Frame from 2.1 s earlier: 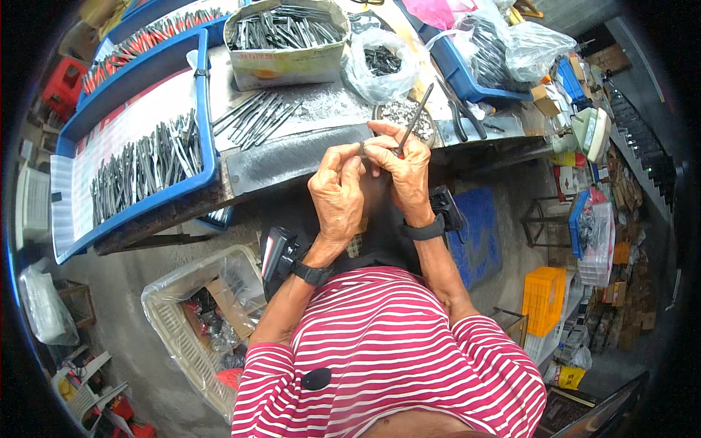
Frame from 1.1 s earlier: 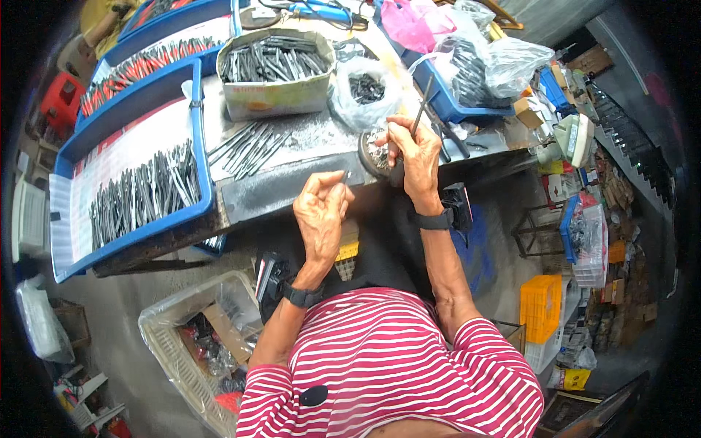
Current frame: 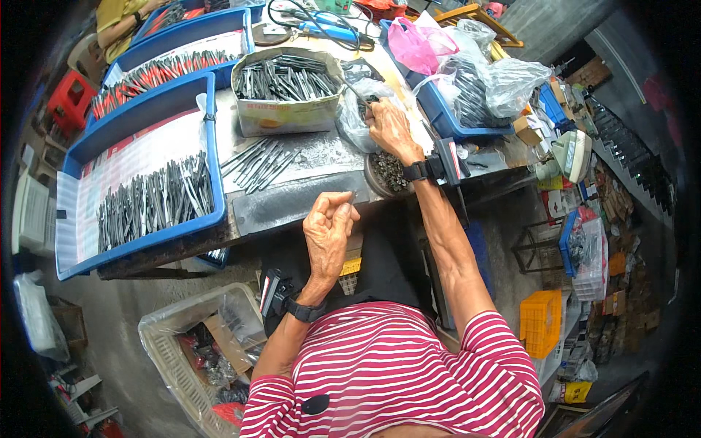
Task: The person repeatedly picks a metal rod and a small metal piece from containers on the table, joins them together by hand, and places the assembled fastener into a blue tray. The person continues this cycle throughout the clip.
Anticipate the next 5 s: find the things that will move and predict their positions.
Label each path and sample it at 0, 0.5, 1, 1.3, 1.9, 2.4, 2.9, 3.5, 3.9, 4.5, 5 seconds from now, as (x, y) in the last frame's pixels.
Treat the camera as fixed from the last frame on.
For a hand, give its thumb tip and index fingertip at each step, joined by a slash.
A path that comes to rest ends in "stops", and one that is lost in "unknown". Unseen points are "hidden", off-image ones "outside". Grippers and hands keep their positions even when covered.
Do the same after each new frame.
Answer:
black-handled screwdriver: (369, 106) (408, 143) (389, 205) (396, 206) (408, 195) (407, 196) (405, 194) (395, 197) (390, 182) (410, 155) (398, 136)
slim dark metal rod: (350, 198) (351, 200) (355, 203) (358, 210) (365, 215) (365, 214) (363, 214) (358, 214) (352, 198) (344, 183) (344, 191)
small black tip piece: hidden (379, 136) (361, 207) (366, 206) (374, 202) (372, 203) (369, 205) (362, 207) (356, 192) (354, 175) (350, 188)
left hand: (349, 204)/(352, 196) (351, 201)/(351, 191) (354, 208)/(350, 199) (358, 213)/(352, 204) (364, 222)/(360, 213) (364, 221)/(360, 212) (361, 222)/(358, 215) (353, 220)/(351, 217) (345, 204)/(342, 196) (342, 189)/(338, 184) (340, 194)/(341, 189)
right hand: (373, 119)/(373, 118) (383, 143)/(376, 134) (365, 213)/(357, 199) (374, 210)/(371, 202) (385, 189)/(380, 191) (383, 189)/(378, 191) (377, 190)/(374, 193) (367, 193)/(366, 197) (361, 174)/(362, 177) (418, 151)/(407, 136) (387, 142)/(381, 126)

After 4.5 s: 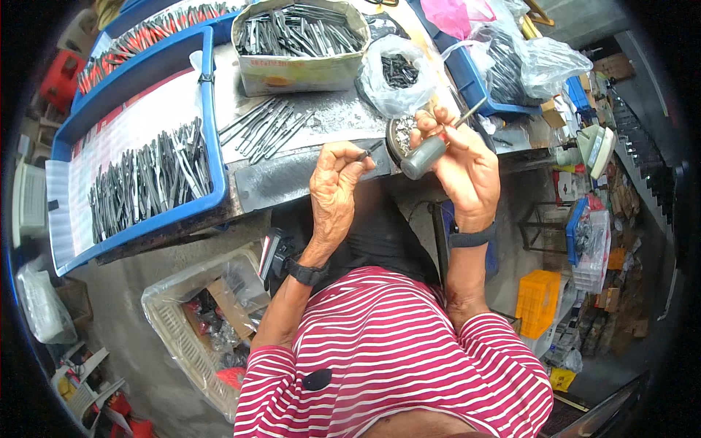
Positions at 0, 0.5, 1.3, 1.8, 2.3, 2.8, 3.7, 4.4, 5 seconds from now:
black-handled screwdriver: (446, 132) (442, 115) (538, 133) (451, 132) (434, 141) (406, 157) (418, 138) (434, 161) (422, 181)
slim dark metal rod: (365, 154) (363, 162) (364, 159) (374, 151) (367, 151) (374, 169) (321, 126) (272, 122) hidden
small black tip piece: (377, 146) (371, 159) (375, 154) (380, 135) (369, 134) hidden hidden hidden hidden
left hand: (361, 161)/(358, 154) (359, 166)/(359, 160) (360, 163)/(359, 158) (373, 164)/(368, 149) (364, 165)/(362, 149) (375, 173)/(366, 159) (311, 143)/(312, 127) (265, 132)/(268, 113) (316, 75)/(321, 65)
right hand: (456, 130)/(444, 110) (428, 120)/(422, 99) (534, 139)/(528, 112) (449, 122)/(436, 116) (420, 139)/(411, 134) (378, 162)/(383, 164) (403, 136)/(407, 148) (432, 168)/(432, 159) (424, 184)/(426, 164)

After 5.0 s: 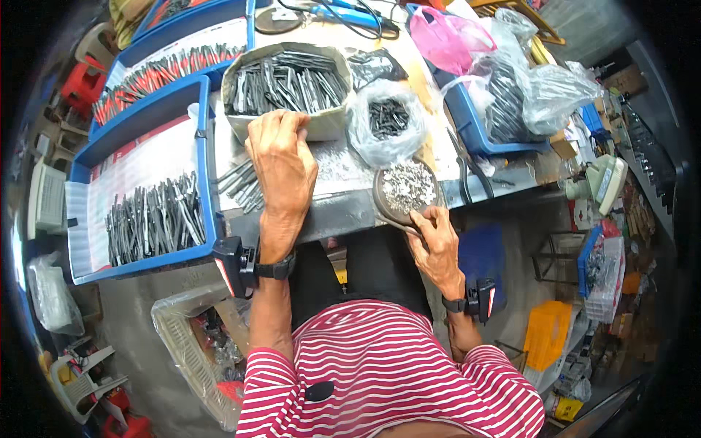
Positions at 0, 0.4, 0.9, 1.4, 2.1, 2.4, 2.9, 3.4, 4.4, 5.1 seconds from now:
black-handled screwdriver: (411, 229) (413, 229) (415, 226) (417, 226) (441, 203) (450, 197) (436, 188) (423, 190) (417, 187) (418, 193)
slim dark metal rod: hidden hidden hidden hidden (333, 54) (364, 131) (380, 190) (382, 196) (380, 198) (381, 203)
left hand: (299, 132)/(303, 122) (299, 98)/(311, 90) (319, 95)/(336, 87) (323, 98)/(333, 93) (328, 57)/(333, 54) (359, 145)/(359, 135) (380, 201)/(380, 188) (384, 203)/(379, 192) (374, 207)/(373, 198) (380, 211)/(376, 201)
right hand: (413, 231)/(415, 213) (413, 229)/(414, 217) (413, 228)/(414, 220) (417, 229)/(416, 220) (423, 205)/(426, 206) (427, 195)/(423, 197) (411, 189)/(409, 179) (397, 194)/(400, 179) (391, 197)/(397, 182) (390, 197)/(399, 185)

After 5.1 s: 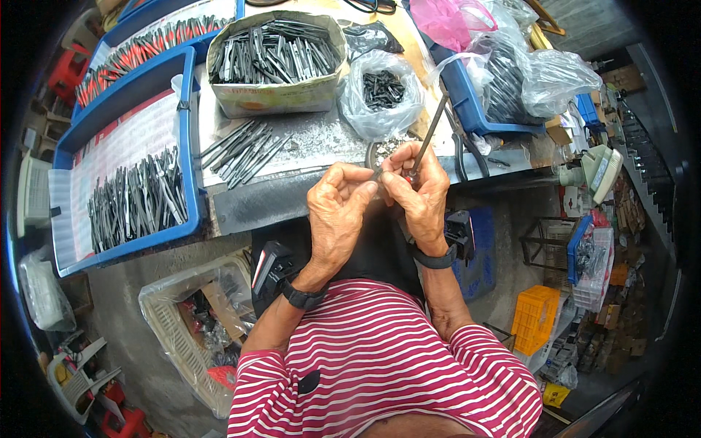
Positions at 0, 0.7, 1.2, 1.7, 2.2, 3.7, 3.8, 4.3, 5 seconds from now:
black-handled screwdriver: (415, 166) (412, 166) (428, 131) (386, 87) (381, 84) (420, 123) (410, 147) (391, 172) (410, 165)
slim dark metal rod: (375, 176) (372, 173) (360, 176) (359, 172) (359, 180) (351, 171) (345, 162) (345, 167) (357, 176)
small black tip piece: hidden hidden hidden hidden hidden (387, 118) (370, 156) (358, 179) (373, 171)
left hand: (374, 185)/(370, 175) (363, 180)/(368, 174) (358, 181)/(358, 175) (354, 182)/(354, 172) (354, 186)/(360, 177) (349, 180)/(350, 167) (348, 173)/(343, 158) (350, 176)/(342, 160) (361, 182)/(347, 168)
right hand: (385, 171)/(394, 158) (386, 173)/(386, 145) (407, 129)/(404, 115) (384, 99)/(387, 91) (382, 96)/(388, 92) (393, 121)/(392, 115) (376, 160)/(375, 149) (369, 182)/(365, 170) (383, 161)/(379, 162)

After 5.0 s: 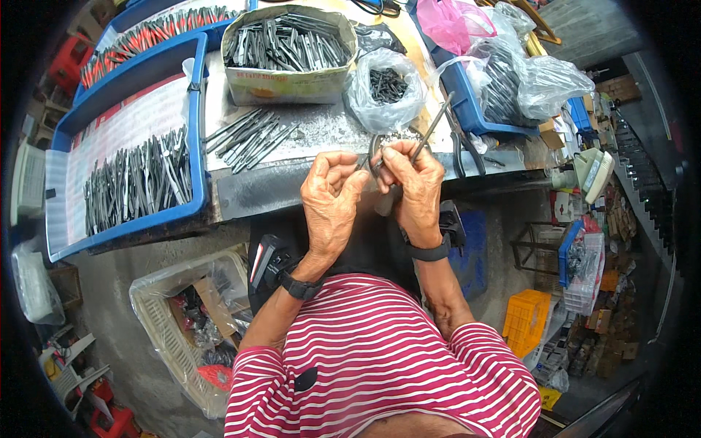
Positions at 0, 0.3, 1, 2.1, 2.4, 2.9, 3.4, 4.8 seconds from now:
black-handled screwdriver: (414, 155) (418, 153) (411, 149) (410, 154) (421, 144) (425, 134) (455, 144) (452, 167)
slim dark metal rod: (363, 165) (365, 169) (365, 172) (361, 163) (346, 160) (348, 168) (350, 168) (357, 168)
small black tip piece: (378, 161) (382, 154) (373, 159) (369, 158) (355, 150) (356, 164) (359, 163) (364, 153)
left hand: (366, 171)/(352, 157) (370, 178)/(355, 163) (370, 180)/(356, 167) (355, 171)/(356, 161) (344, 169)/(342, 159) (345, 176)/(345, 168) (346, 174)/(343, 168) (355, 179)/(353, 169)
right hand: (388, 151)/(384, 152) (394, 142)/(391, 144) (380, 147)/(382, 148) (379, 150)/(380, 153) (422, 140)/(407, 123) (400, 136)/(398, 118) (447, 142)/(446, 124) (431, 172)/(429, 165)

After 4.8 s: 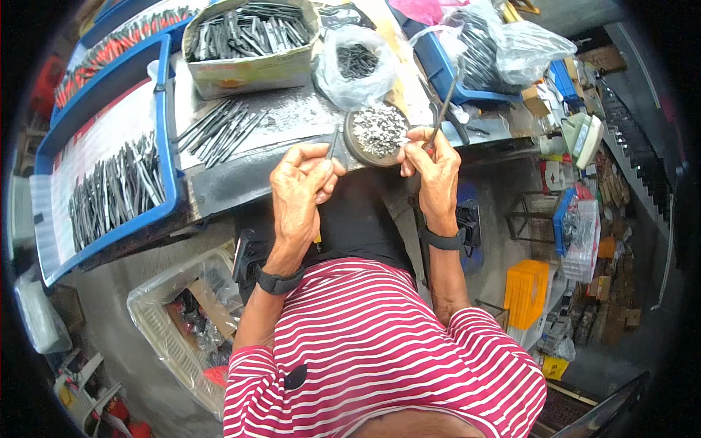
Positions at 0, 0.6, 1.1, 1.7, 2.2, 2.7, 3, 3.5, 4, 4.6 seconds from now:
black-handled screwdriver: (432, 138) (405, 161) (392, 160) (414, 150) (399, 143) (397, 151) (402, 150) (394, 135) (390, 137) (378, 138)
slim dark metal rod: (331, 148) (335, 154) (334, 161) (349, 157) (352, 149) (355, 151) (357, 154) (346, 140) (341, 139) (331, 137)
small black tip piece: (336, 131) (341, 140) (339, 149) (355, 143) (357, 136) (361, 136) (364, 142) (351, 125) (346, 125) (337, 121)
left hand: (329, 159)/(327, 149) (333, 167)/(333, 154) (334, 169)/(333, 157) (345, 168)/(344, 158) (346, 161)/(347, 151) (349, 163)/(350, 151) (350, 165)/(353, 154) (342, 157)/(346, 143) (336, 155)/(338, 142) (326, 154)/(328, 140)
right hand: (410, 144)/(407, 138) (392, 164)/(393, 151) (387, 169)/(391, 155) (398, 150)/(401, 149) (361, 151)/(367, 143) (360, 156)/(367, 146) (362, 154)/(373, 141) (354, 141)/(364, 117) (354, 133)/(357, 116) (343, 137)/(341, 128)

